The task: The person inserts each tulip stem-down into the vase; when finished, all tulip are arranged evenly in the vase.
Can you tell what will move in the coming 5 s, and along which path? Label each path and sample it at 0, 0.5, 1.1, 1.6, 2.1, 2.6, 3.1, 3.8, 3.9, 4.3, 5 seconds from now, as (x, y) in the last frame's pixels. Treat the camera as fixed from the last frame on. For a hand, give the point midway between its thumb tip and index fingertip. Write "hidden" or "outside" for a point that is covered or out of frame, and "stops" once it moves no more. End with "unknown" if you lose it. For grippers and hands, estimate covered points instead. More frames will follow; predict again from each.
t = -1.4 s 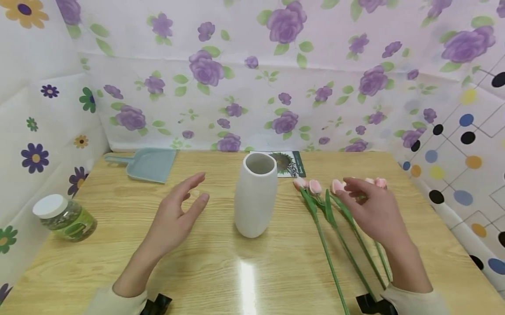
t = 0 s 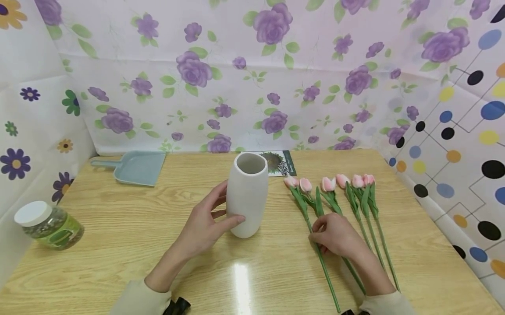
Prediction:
pink tulip with green stem: (309, 225) (310, 223) (312, 214) (315, 207) (319, 196) (327, 176) (330, 146) (329, 132) (328, 131) (328, 128) (328, 123)
right hand: (306, 234) (307, 228) (308, 216) (309, 209) (311, 198) (318, 175) (320, 146) (316, 133) (316, 132) (315, 127) (315, 124)

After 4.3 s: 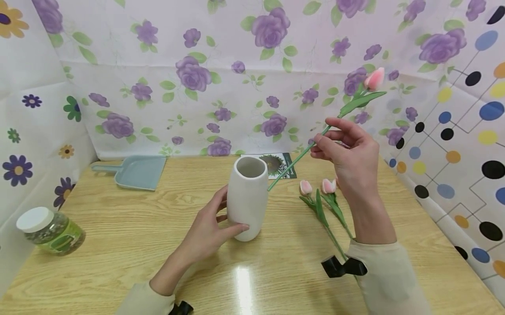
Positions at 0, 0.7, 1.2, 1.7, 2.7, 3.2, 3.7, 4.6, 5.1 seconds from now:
pink tulip with green stem: (326, 130) (326, 126) (322, 125) (316, 126) (295, 116) (274, 124) (268, 129) (266, 130) (269, 126)
right hand: (314, 130) (313, 127) (307, 129) (300, 129) (273, 133) (258, 144) (253, 153) (251, 157) (254, 149)

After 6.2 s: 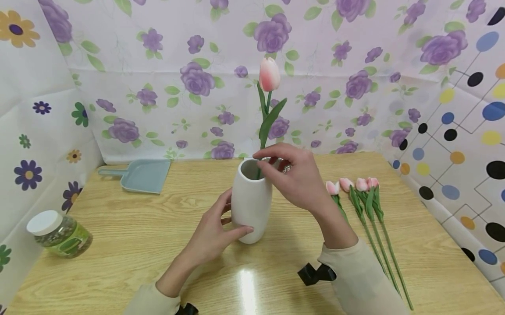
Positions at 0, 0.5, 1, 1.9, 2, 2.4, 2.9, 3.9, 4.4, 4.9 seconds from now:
pink tulip with green stem: (262, 149) (262, 155) (261, 161) stops
pink tulip with green stem: hidden hidden (333, 230) (333, 230) (333, 230) (333, 230) (333, 232) (321, 232) (317, 232) (313, 221)
right hand: (254, 161) (255, 170) (284, 167) (329, 212) (332, 217) (332, 231) (323, 238) (312, 229) (308, 229) (305, 219)

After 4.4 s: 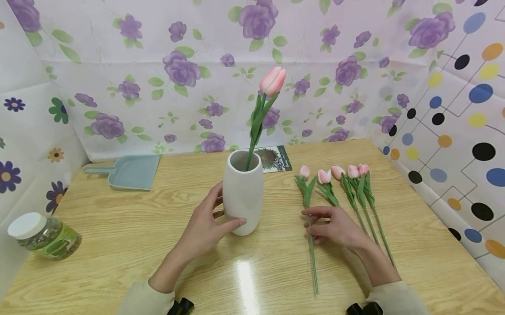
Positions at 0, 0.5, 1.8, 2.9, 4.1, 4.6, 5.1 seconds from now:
pink tulip with green stem: (309, 221) (305, 211) (325, 180) (326, 156) (326, 112) (321, 107) (311, 108)
right hand: (300, 219) (297, 209) (312, 178) (315, 150) (308, 113) (299, 112) (286, 119)

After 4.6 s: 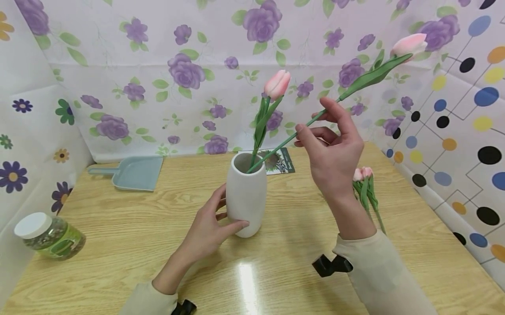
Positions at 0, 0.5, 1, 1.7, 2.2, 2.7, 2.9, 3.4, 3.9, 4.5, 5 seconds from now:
pink tulip with green stem: (326, 110) (315, 111) (301, 117) (282, 125) (277, 131) (276, 133) (275, 133) (270, 139) (267, 141) (267, 144) (262, 152)
right hand: (303, 115) (290, 121) (278, 131) (262, 143) (257, 149) (259, 147) (261, 148) (263, 150) (261, 153) (260, 152) (256, 157)

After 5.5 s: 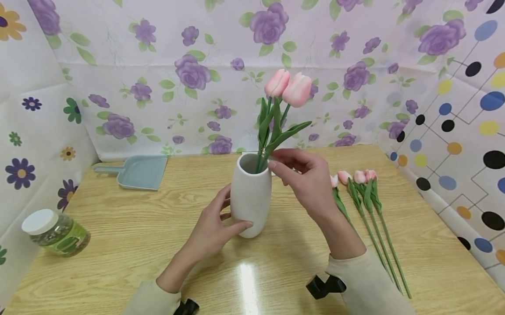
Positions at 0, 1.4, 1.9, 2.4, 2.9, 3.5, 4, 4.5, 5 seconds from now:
pink tulip with green stem: (349, 220) (349, 220) (349, 220) (355, 227) (352, 223) (351, 212) (349, 206) (350, 201) (352, 199)
right hand: (268, 160) (344, 205) (348, 223) (346, 226) (342, 222) (339, 208) (335, 199) (336, 193) (335, 190)

